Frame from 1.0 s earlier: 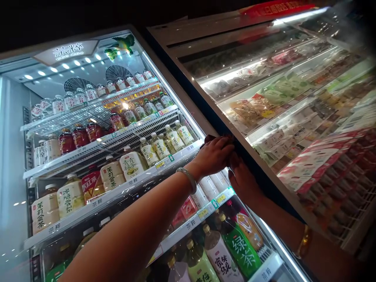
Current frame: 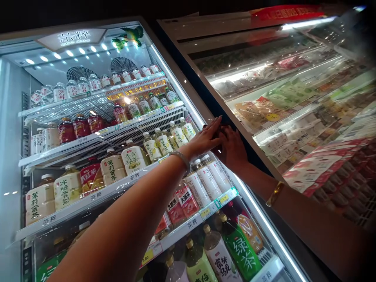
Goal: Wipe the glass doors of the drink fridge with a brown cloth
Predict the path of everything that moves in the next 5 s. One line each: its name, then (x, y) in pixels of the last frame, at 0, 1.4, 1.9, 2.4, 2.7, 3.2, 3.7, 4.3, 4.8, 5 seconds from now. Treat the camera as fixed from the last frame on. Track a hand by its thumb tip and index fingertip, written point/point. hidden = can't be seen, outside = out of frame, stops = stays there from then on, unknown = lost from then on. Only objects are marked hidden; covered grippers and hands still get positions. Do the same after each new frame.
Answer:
brown cloth: (222, 135) (183, 110) (164, 114) (151, 115) (130, 137) (131, 137) (124, 144) (111, 142) (112, 147) (93, 154)
left hand: (221, 140)/(221, 119) (178, 121)/(175, 110) (146, 128)/(145, 115) (125, 143)/(125, 128) (121, 146)/(120, 132) (121, 150)/(118, 135) (111, 161)/(111, 143) (93, 169)/(90, 151) (91, 174)/(84, 159) (88, 185)/(86, 167)
right hand: (213, 148)/(216, 132) (185, 117)/(183, 112) (163, 123)/(162, 118) (146, 125)/(147, 120) (133, 150)/(128, 146) (133, 149)/(130, 146) (124, 156)/(124, 151) (107, 154)/(111, 148) (106, 160)/(115, 154) (87, 171)/(90, 165)

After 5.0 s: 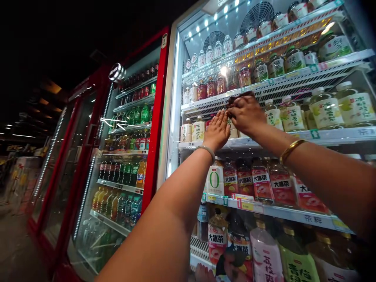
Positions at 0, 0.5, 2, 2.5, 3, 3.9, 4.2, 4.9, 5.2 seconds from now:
brown cloth: (239, 102) (223, 107) hidden hidden (207, 93) (212, 87) (207, 86) (195, 85) (203, 105)
left hand: (228, 126)/(225, 113) (210, 124)/(205, 113) (216, 122)/(215, 109) (205, 113)/(204, 98) (199, 112)/(200, 102) (196, 117)/(199, 107) (196, 123)/(200, 114) (180, 111)/(182, 100) (180, 107)/(183, 99)
right hand: (232, 115)/(230, 111) (219, 120)/(218, 117) unknown

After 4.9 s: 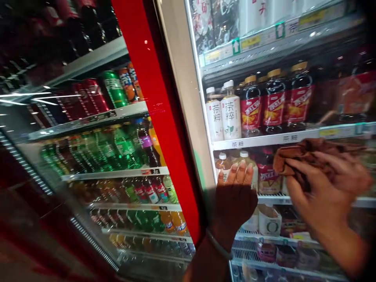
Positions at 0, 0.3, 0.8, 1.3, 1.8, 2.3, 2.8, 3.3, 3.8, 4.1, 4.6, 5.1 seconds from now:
brown cloth: (305, 158) (305, 188) (274, 183) (268, 181) (260, 171) (262, 149) (278, 125) (319, 94) (369, 74) (355, 117) (356, 126) (353, 124)
left hand: (249, 188)/(250, 167) (250, 187)/(251, 166) (248, 190)/(249, 170) (247, 193)/(243, 169) (248, 193)/(237, 167) (245, 171)/(235, 145) (258, 157)/(250, 129) (310, 134)/(303, 95) (309, 131)/(318, 95) (316, 132)/(320, 95) (314, 132)/(326, 95) (313, 133)/(321, 97)
right hand: (285, 175)/(296, 158) (289, 197)/(288, 191) (268, 195)/(263, 191) (264, 194)/(259, 190) (259, 188)/(252, 185) (259, 167)/(252, 165) (275, 145)/(270, 141) (301, 125)/(298, 119) (349, 107)/(355, 87) (328, 143)/(330, 132) (337, 146)/(339, 136) (333, 140)/(334, 131)

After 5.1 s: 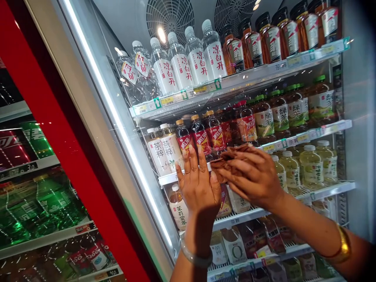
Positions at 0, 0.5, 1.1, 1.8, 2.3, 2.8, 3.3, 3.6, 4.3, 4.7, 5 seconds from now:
brown cloth: (230, 163) (239, 159) (243, 132) (248, 129) (252, 123) (256, 108) (271, 98) (289, 112) (311, 69) (353, 78) (369, 67)
left hand: (209, 173)/(199, 151) (218, 176)/(201, 150) (225, 162)/(209, 138) (241, 152)/(229, 126) (236, 149)/(226, 125) (238, 147)/(225, 125) (234, 150)/(229, 125) (235, 148)/(233, 124) (276, 123)/(278, 99) (312, 114)/(319, 83) (341, 95)/(349, 59)
right hand: (226, 175)/(220, 170) (232, 170)/(228, 167) (235, 149)/(229, 142) (238, 151)/(233, 145) (243, 146)/(239, 138) (258, 121)/(251, 108) (269, 109)/(262, 99) (286, 124)/(280, 118) (301, 90)/(296, 83) (339, 101)/(339, 94) (355, 89)/(352, 80)

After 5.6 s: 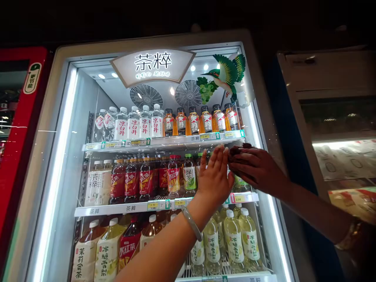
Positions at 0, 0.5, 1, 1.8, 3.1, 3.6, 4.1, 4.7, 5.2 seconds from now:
brown cloth: (240, 155) (247, 150) (238, 126) (205, 120) (187, 113) (171, 115) (159, 114) (150, 114) (133, 119)
left hand: (231, 170)/(227, 150) (234, 159)/(229, 139) (224, 143)/(223, 124) (196, 128)/(193, 111) (157, 132)/(163, 116) (146, 134)/(153, 117) (138, 134)/(142, 117) (125, 132)/(129, 115) (112, 133)/(117, 117)
right hand: (237, 170)/(229, 164) (244, 164)/(237, 157) (233, 134)/(230, 129) (201, 129)/(198, 122) (183, 120)/(185, 116) (168, 124)/(169, 119) (156, 125)/(158, 121) (145, 121)/(148, 116) (128, 127)/(131, 123)

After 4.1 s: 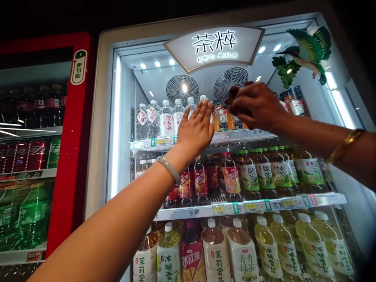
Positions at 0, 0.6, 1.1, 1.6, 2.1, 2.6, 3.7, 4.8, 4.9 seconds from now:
brown cloth: (237, 99) (225, 98) (206, 105) (183, 112) (173, 103) hidden (110, 115) (105, 100) (97, 92)
left hand: (211, 124)/(212, 104) (194, 122)/(197, 101) (179, 124)/(182, 104) (163, 129)/(166, 109) (147, 138)/(149, 119) (132, 144)/(135, 125) (108, 135)/(107, 118) (98, 122)/(98, 105) (99, 123)/(98, 104)
right hand: (232, 112)/(228, 109) (218, 108)/(217, 103) (200, 116)/(198, 111) (177, 122)/(179, 118) (165, 117)/(168, 111) unknown

